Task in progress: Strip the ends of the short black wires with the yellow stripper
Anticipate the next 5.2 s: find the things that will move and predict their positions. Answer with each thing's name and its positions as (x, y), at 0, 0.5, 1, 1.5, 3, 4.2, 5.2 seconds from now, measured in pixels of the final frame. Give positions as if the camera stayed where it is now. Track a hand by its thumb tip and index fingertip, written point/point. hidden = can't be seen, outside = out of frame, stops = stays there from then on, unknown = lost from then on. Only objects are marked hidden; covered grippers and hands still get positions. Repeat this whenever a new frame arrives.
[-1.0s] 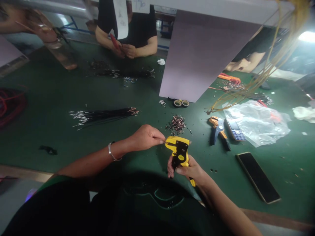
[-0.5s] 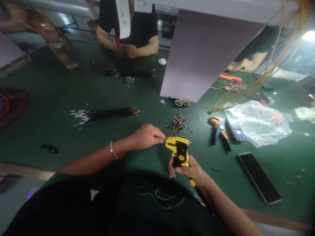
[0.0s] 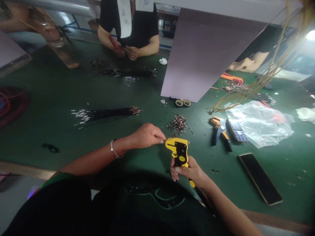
yellow and black wire stripper: (181, 155) (177, 156) (174, 162) (173, 161) (186, 147) (190, 148) (195, 143)
short black wire: (165, 141) (163, 140) (164, 144) (164, 143) (166, 139) (167, 137) (162, 129)
left hand: (162, 141)/(166, 144) (161, 140)/(164, 142) (164, 140)/(164, 146) (163, 140)/(163, 145) (164, 137)/(163, 140) (163, 136)/(163, 138) (162, 129)/(157, 130)
right hand: (174, 169)/(172, 166) (169, 169)/(171, 166) (178, 173)/(178, 170) (178, 171)/(178, 168) (186, 169)/(182, 162) (190, 170)/(185, 162) (192, 162)/(185, 152)

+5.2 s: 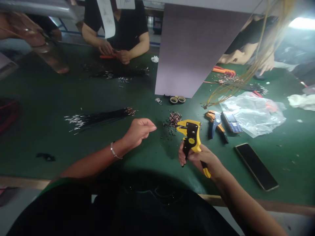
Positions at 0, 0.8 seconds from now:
yellow and black wire stripper: (191, 139) (180, 140)
short black wire: (158, 128) (162, 135)
left hand: (158, 128)/(154, 129) (161, 134)/(157, 136)
right hand: (189, 158)/(183, 149) (177, 157)/(172, 148)

